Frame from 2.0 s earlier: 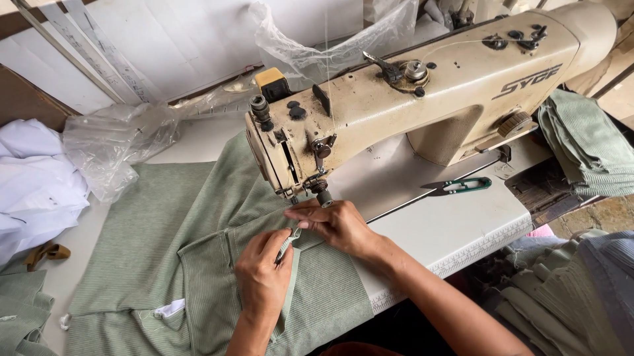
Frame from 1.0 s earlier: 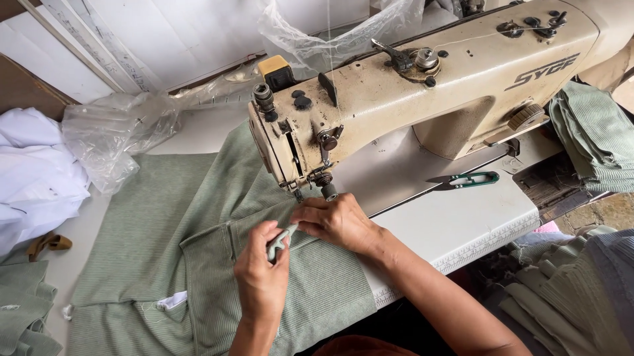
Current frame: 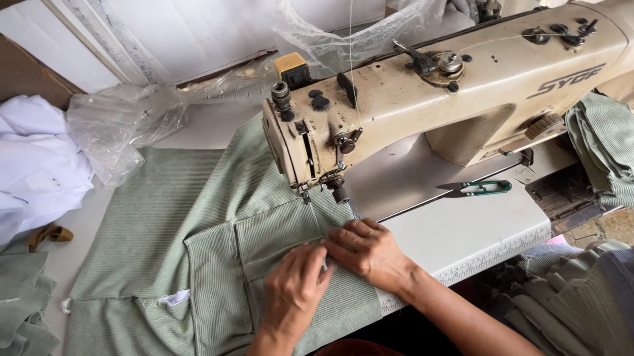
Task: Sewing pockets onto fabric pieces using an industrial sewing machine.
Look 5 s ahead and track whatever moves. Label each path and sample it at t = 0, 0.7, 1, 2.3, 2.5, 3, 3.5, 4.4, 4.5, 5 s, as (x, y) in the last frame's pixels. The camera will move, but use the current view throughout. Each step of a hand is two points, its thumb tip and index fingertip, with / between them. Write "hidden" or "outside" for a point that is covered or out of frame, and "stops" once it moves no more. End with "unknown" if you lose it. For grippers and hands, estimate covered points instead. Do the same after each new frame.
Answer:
left hand: (328, 258)/(324, 247) (254, 263)/(255, 237) (243, 279)/(256, 280) (283, 248)/(306, 234) (282, 249)/(308, 233) (285, 234)/(308, 218) (282, 233)/(305, 219) (311, 271)/(299, 235) (304, 251)/(295, 231) (296, 244)/(295, 237)
right hand: (327, 249)/(323, 241) (323, 237)/(313, 227) (322, 237)/(311, 227) (324, 249)/(325, 246) (326, 241)/(323, 233) (327, 216)/(312, 204) (333, 216)/(312, 204) (309, 225)/(305, 218) (310, 225)/(306, 219) (305, 244)/(299, 229)

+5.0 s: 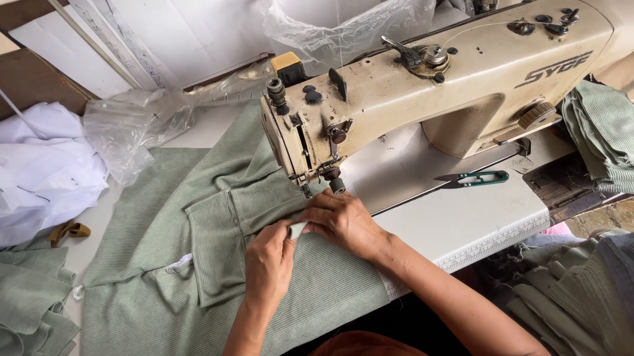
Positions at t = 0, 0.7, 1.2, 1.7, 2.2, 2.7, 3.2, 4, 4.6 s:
green ribbed garment panel with pocket: (236, 235) (230, 244) (229, 235) (229, 232) (229, 228) (228, 225) (228, 230) (229, 228) (225, 217)
left hand: (294, 232)/(294, 226) (235, 280)/(252, 270) (282, 237)/(285, 215) (306, 224)/(303, 198) (302, 226)/(308, 199) (305, 231)/(303, 225) (323, 247)/(300, 221) (293, 242)/(309, 224) (279, 217)/(299, 196)
right hand: (302, 231)/(296, 217) (332, 251)/(320, 248) (320, 258)/(320, 246) (327, 253)/(322, 245) (322, 246)/(319, 237) (313, 228)/(316, 225) (310, 229)/(309, 216) (328, 230)/(310, 217) (317, 199)/(307, 187)

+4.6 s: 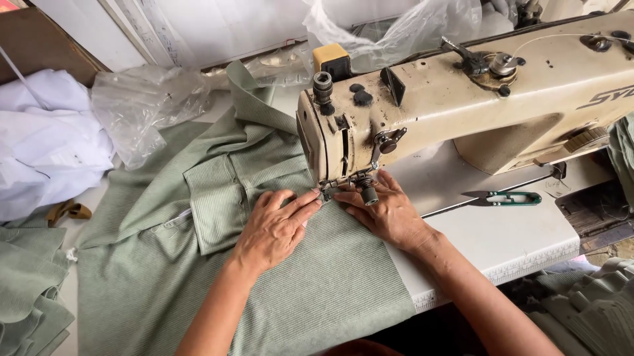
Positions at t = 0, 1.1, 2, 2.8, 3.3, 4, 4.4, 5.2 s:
green ribbed garment panel with pocket: (242, 216) (267, 249) (275, 275) (278, 266) (275, 262) (275, 262) (276, 255) (276, 241)
left hand: (298, 220)/(322, 201) (346, 247)/(330, 217) (311, 276)/(310, 264) (320, 250)/(320, 230) (341, 255)/(331, 240) (328, 241)/(341, 239) (335, 234)/(340, 225) (329, 230)/(331, 207)
right hand: (343, 207)/(333, 193) (388, 179)/(384, 191) (350, 269)/(351, 262) (351, 252)/(336, 245) (342, 247)/(338, 231) (357, 281)/(349, 263) (355, 267)/(347, 252) (352, 235)/(339, 221)

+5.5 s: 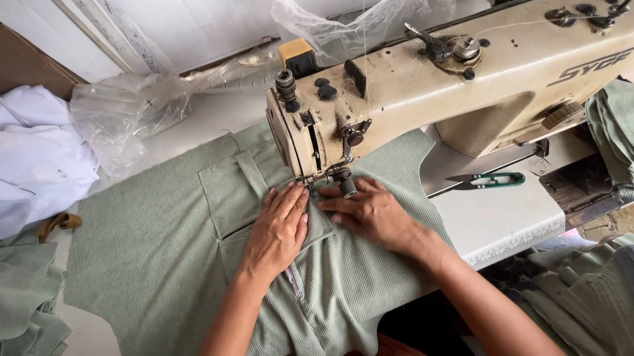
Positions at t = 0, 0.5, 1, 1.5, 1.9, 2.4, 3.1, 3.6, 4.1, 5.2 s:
green ribbed garment panel with pocket: (256, 235) (260, 235) (265, 239) (314, 245) (331, 255) (334, 258) (331, 258) (331, 252) (340, 225) (339, 225)
left hand: (304, 219)/(306, 197) (304, 221)/(308, 199) (251, 211)/(239, 185) (300, 269)/(291, 259) (327, 284)/(301, 239) (383, 319)/(391, 286) (294, 319)/(308, 287) (320, 292)/(319, 259) (317, 246)/(316, 214) (313, 226)/(313, 201)
right hand: (329, 216)/(325, 207) (346, 183)/(356, 192) (367, 217)/(363, 182) (371, 206)/(363, 172) (372, 238)/(361, 205) (378, 254)/(369, 219) (331, 266)/(313, 241) (321, 201)/(297, 194) (358, 168)/(370, 182) (331, 203)/(330, 194)

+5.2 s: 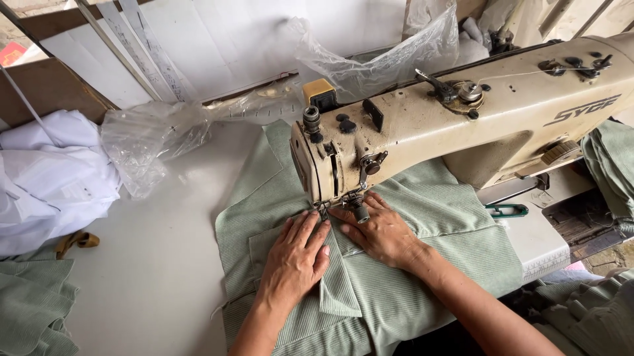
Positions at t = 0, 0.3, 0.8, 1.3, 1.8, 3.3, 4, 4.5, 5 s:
green ribbed garment panel with pocket: (352, 247) (352, 246) (349, 245) (348, 249) (343, 239) (344, 244) (344, 242) (344, 242) (292, 248)
left hand: (326, 247)/(327, 223) (326, 250)/(328, 226) (320, 249)/(325, 228) (315, 310)/(336, 256) (296, 265)/(325, 229) (316, 236)/(319, 227) (323, 238)/(311, 214) (307, 226)/(306, 212) (299, 264)/(279, 274)
right hand: (345, 225)/(343, 217) (370, 223)/(367, 223) (341, 215)/(345, 204) (358, 268)/(342, 248) (353, 228)/(334, 216) (351, 229)/(350, 228) (351, 213)/(367, 224) (355, 226)/(363, 226) (376, 192)/(367, 185)

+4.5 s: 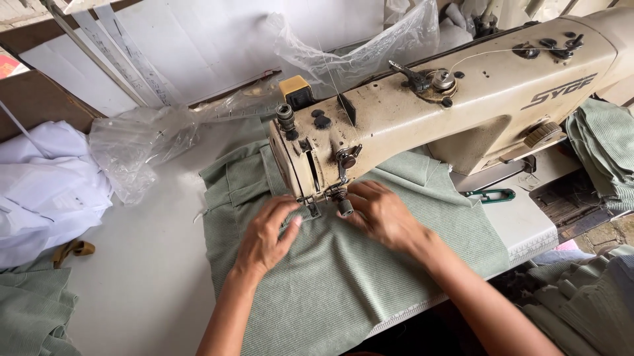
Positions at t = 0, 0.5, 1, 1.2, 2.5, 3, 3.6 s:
green ribbed garment panel with pocket: (335, 233) (285, 243) (268, 262) (260, 281) (261, 274) (213, 278) (207, 281)
green-handled thread snips: (486, 196) (486, 196) (468, 198) (471, 193) (313, 281) (328, 257) (343, 233)
left hand: (299, 220)/(297, 207) (293, 258)/(274, 269) (299, 267)/(277, 230) (284, 306)/(262, 271) (278, 195)/(278, 179) (208, 227)/(211, 225) (221, 214)/(220, 197)
right hand: (343, 217)/(353, 217) (365, 183)/(356, 177) (477, 206)/(473, 187) (484, 194)/(478, 196) (311, 282)/(321, 263) (311, 324)/(309, 316) (334, 233)/(341, 222)

